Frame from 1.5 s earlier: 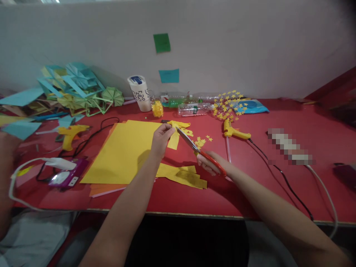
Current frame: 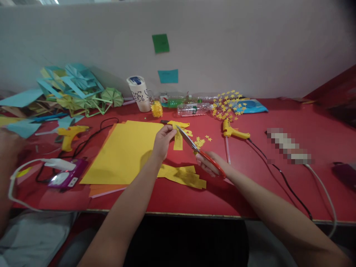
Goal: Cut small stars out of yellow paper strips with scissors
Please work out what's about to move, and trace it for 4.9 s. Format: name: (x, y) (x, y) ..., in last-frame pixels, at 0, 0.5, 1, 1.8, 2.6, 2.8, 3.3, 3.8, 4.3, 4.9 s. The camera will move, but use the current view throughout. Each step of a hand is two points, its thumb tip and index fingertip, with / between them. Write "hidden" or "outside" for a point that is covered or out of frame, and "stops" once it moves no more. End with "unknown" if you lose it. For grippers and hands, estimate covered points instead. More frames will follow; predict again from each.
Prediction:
short yellow paper strip: (178, 139) (172, 138) (178, 132) (163, 131) stops
left hand: (177, 130)/(174, 133) (176, 129)/(171, 131) (192, 146)/(188, 147) (171, 127)/(171, 130) stops
right hand: (192, 155)/(200, 165) (191, 155)/(201, 163) (199, 150)/(202, 163) (191, 157)/(202, 165) stops

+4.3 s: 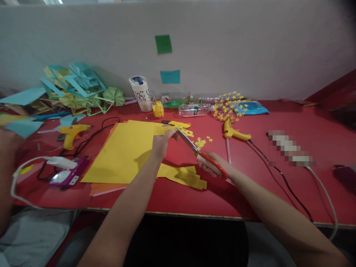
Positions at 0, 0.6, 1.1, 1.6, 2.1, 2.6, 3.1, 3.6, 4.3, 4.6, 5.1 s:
short yellow paper strip: (163, 130) (163, 129) (162, 129) (162, 129) (164, 131) (167, 135) (168, 134) (167, 134) (166, 123) (169, 120) (169, 119)

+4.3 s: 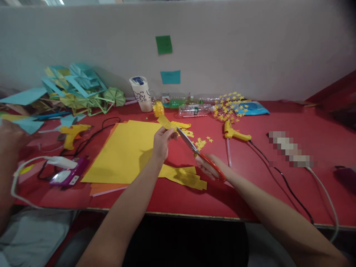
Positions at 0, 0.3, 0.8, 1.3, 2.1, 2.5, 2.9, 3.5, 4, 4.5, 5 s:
short yellow paper strip: (166, 123) (169, 120) (170, 119) (174, 119) (174, 121) (174, 121) (174, 121) (169, 122) (168, 125) stops
left hand: (174, 129)/(173, 129) (172, 128)/(170, 132) (172, 129)/(172, 133) (173, 129)/(171, 133) (175, 130)/(173, 135) (175, 131)/(172, 134) (174, 130)/(172, 135) (175, 132)/(174, 134) (178, 132)/(178, 136) stops

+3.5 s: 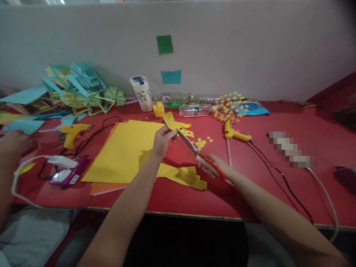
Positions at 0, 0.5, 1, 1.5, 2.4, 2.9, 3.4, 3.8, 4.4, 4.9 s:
short yellow paper strip: (170, 122) (169, 125) (169, 125) (168, 125) (174, 119) (181, 121) (182, 123) stops

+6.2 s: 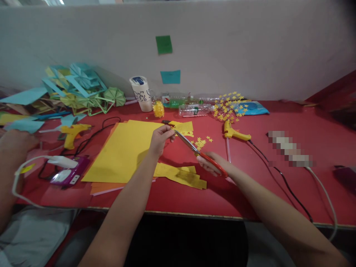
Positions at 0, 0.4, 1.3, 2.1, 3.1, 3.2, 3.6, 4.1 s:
short yellow paper strip: (184, 128) (184, 128) (183, 125) (178, 119) stops

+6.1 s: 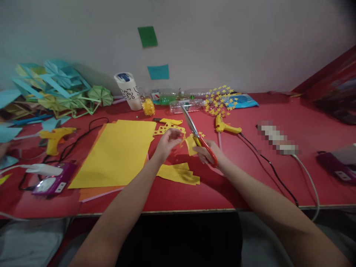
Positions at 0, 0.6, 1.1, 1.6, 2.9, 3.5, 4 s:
red-handled scissors: (198, 136) (196, 143) (192, 147) stops
short yellow paper strip: (191, 145) (178, 134) (167, 130) stops
left hand: (181, 139)/(180, 133) (177, 135)/(175, 138) (164, 128)/(162, 132) (164, 128)/(161, 132) (166, 127)/(162, 131) (164, 127)/(163, 131) (167, 129)/(165, 132)
right hand: (190, 149)/(201, 151) (187, 150)/(197, 153) (185, 157)/(196, 159) (185, 159)/(197, 160) (184, 154)/(194, 161) stops

